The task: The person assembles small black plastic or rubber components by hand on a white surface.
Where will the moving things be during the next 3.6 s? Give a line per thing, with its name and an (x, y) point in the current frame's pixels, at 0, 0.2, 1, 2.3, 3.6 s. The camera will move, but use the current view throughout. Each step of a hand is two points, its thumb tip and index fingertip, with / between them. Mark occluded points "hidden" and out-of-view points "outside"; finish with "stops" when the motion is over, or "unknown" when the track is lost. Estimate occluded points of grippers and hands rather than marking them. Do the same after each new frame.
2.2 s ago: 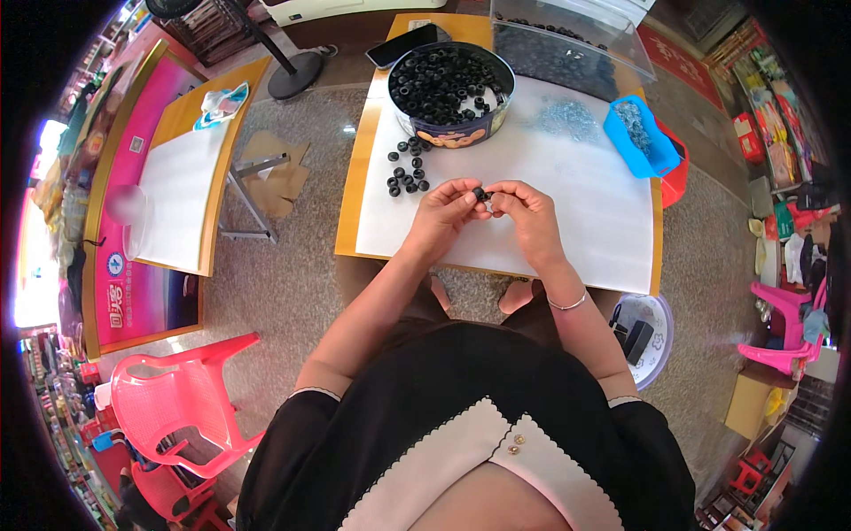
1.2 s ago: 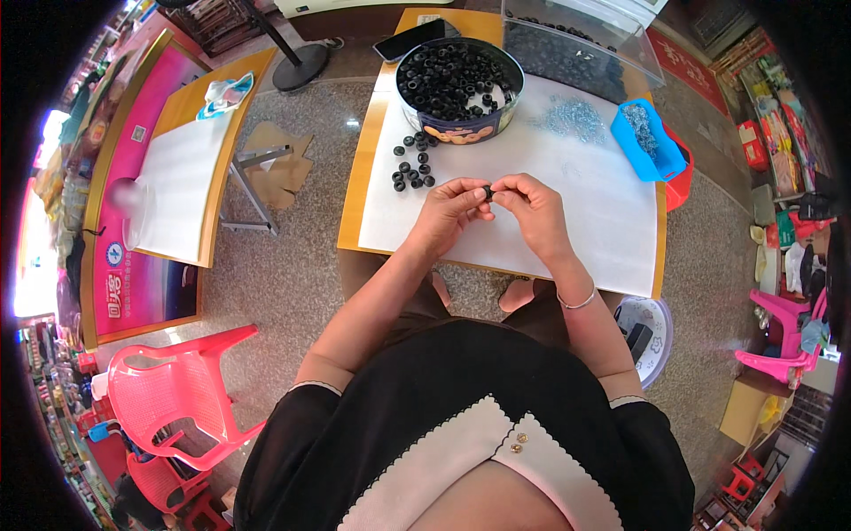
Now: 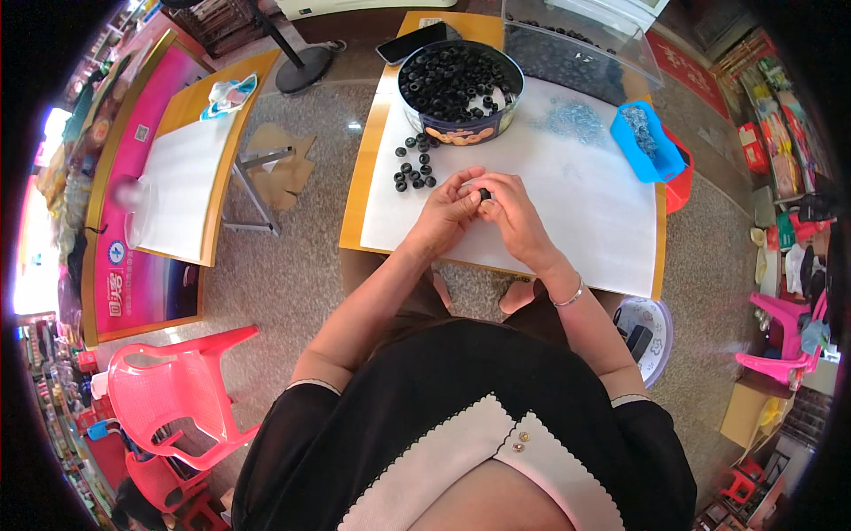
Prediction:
right hand: (489, 204)/(479, 186) (486, 205)/(479, 189) (486, 197)/(475, 184) (497, 93)/(492, 92) (500, 200)/(498, 188)

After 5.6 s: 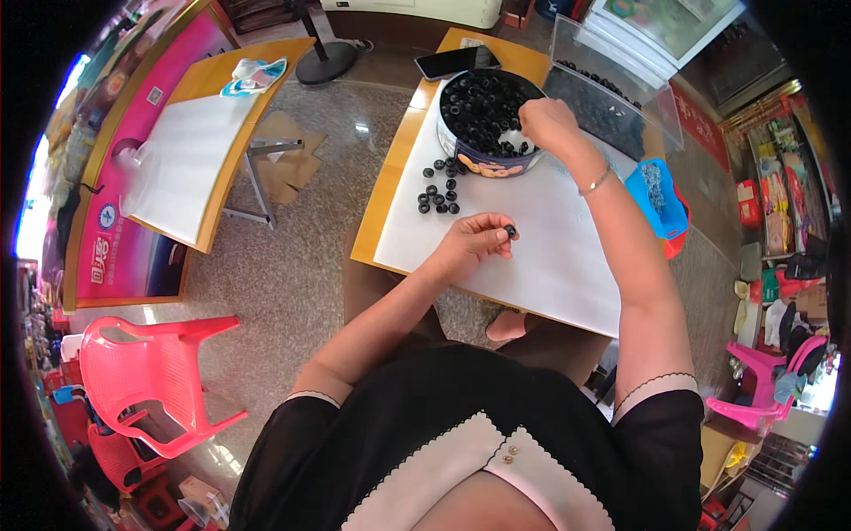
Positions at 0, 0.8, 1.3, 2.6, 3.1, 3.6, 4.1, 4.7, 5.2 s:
black round plastic component: (511, 231) (500, 222) (499, 222) (498, 218) (500, 222) (502, 224) (504, 227) stops
small black insert: hidden (532, 194) (515, 222) (519, 227) hidden hidden hidden hidden hidden
left hand: (504, 231)/(511, 228) (493, 222)/(502, 218) (492, 222)/(500, 217) (490, 220)/(498, 214) (492, 221)/(498, 213) (494, 225)/(499, 217) (498, 228)/(503, 219) (500, 232)/(496, 200) (496, 233)/(499, 202)
right hand: (528, 119)/(527, 117) (542, 190)/(528, 190) (525, 223)/(521, 221) (526, 229)/(523, 224) (519, 239)/(515, 224) (517, 226)/(515, 218) (515, 236)/(515, 226) (516, 241)/(505, 225) (513, 241)/(502, 226)

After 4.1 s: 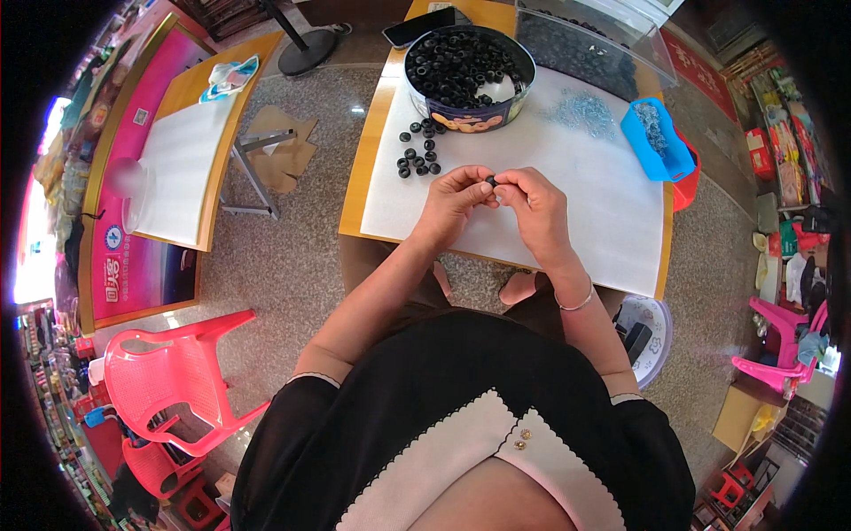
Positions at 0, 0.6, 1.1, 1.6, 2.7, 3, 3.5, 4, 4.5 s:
left hand: (486, 183)/(491, 173) (488, 188)/(483, 155) (484, 189)/(486, 157) (480, 179)/(484, 155) (481, 176)/(494, 162) stops
right hand: (504, 189)/(502, 179) (506, 194)/(493, 179) (502, 195)/(489, 180) (485, 191)/(481, 179) (589, 11)/(595, 2) (490, 81)/(487, 77) (492, 93)/(485, 81) (499, 75)/(491, 70) (492, 81)/(487, 74)

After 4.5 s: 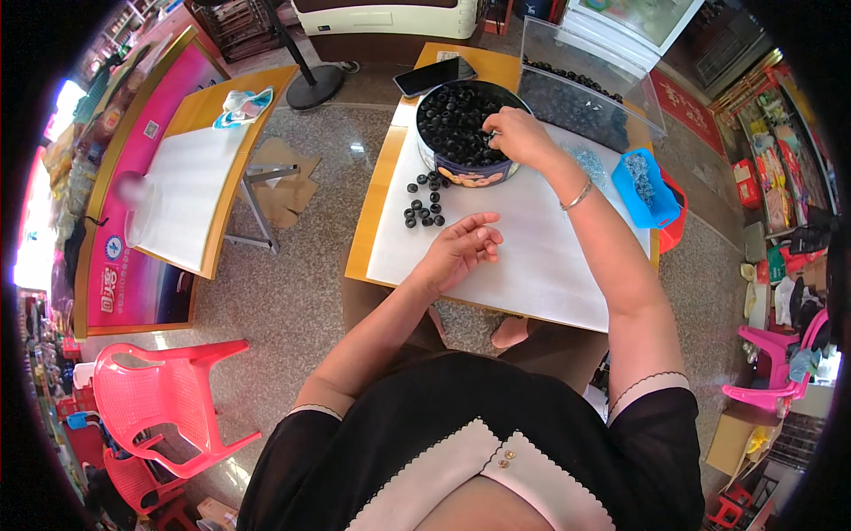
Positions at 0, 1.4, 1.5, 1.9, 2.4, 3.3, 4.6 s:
right hand: (494, 136)/(490, 130) (501, 244)/(496, 225) (500, 246)/(496, 228) (579, 227)/(582, 224) (558, 224)/(561, 220) (497, 242)/(501, 233) (495, 130)/(498, 126)

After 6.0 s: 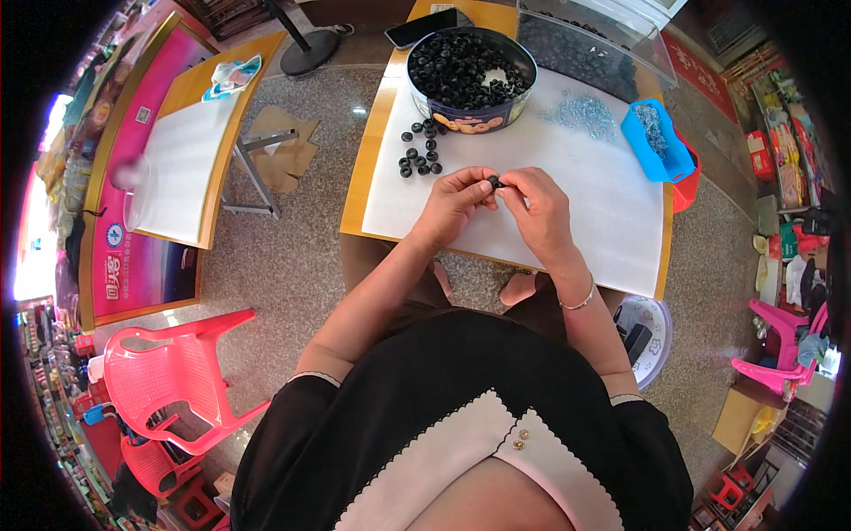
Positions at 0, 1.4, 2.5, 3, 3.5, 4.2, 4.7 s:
black round plastic component: (495, 182) (495, 181) (498, 191) (493, 191) (492, 187) (610, 25) hidden
left hand: (486, 183)/(495, 175) (487, 183)/(496, 175) (493, 192)/(485, 153) (484, 192)/(481, 153) (486, 187)/(487, 160) (486, 183)/(497, 165) (489, 180)/(502, 169)
right hand: (507, 190)/(509, 181) (507, 188)/(508, 180) (513, 197)/(504, 180) (497, 196)/(486, 184) (498, 193)/(488, 181) (602, 29)/(607, 18) (494, 97)/(495, 93)

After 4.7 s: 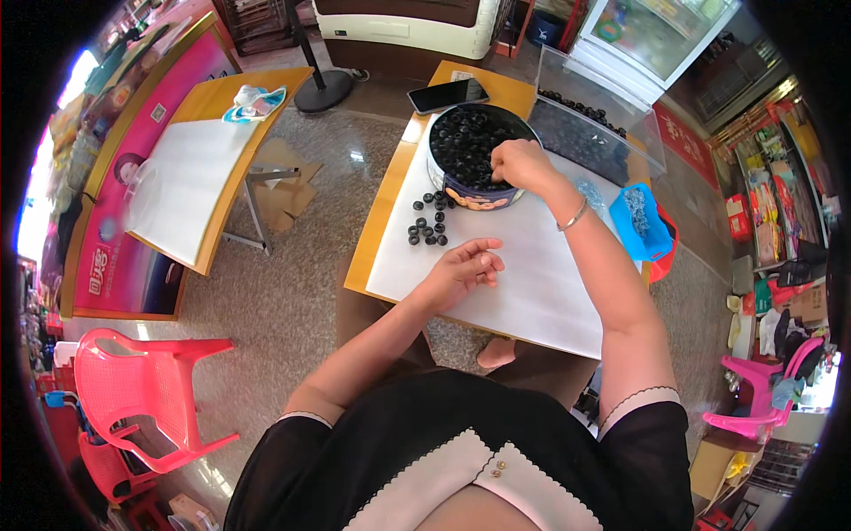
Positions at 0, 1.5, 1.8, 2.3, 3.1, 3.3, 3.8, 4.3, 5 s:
left hand: (488, 256)/(500, 246) (479, 255)/(492, 252) (474, 254)/(481, 252) (475, 254)/(481, 251) (489, 265)/(495, 258) (490, 272)/(498, 264) (480, 253)/(489, 250) stops
right hand: (499, 176)/(500, 171) (495, 265)/(496, 251) (545, 256)/(550, 247) (557, 243)/(559, 237) (500, 268)/(503, 260) (500, 275)/(501, 262) (513, 170)/(514, 167) (506, 157)/(506, 160) (526, 246)/(526, 237)

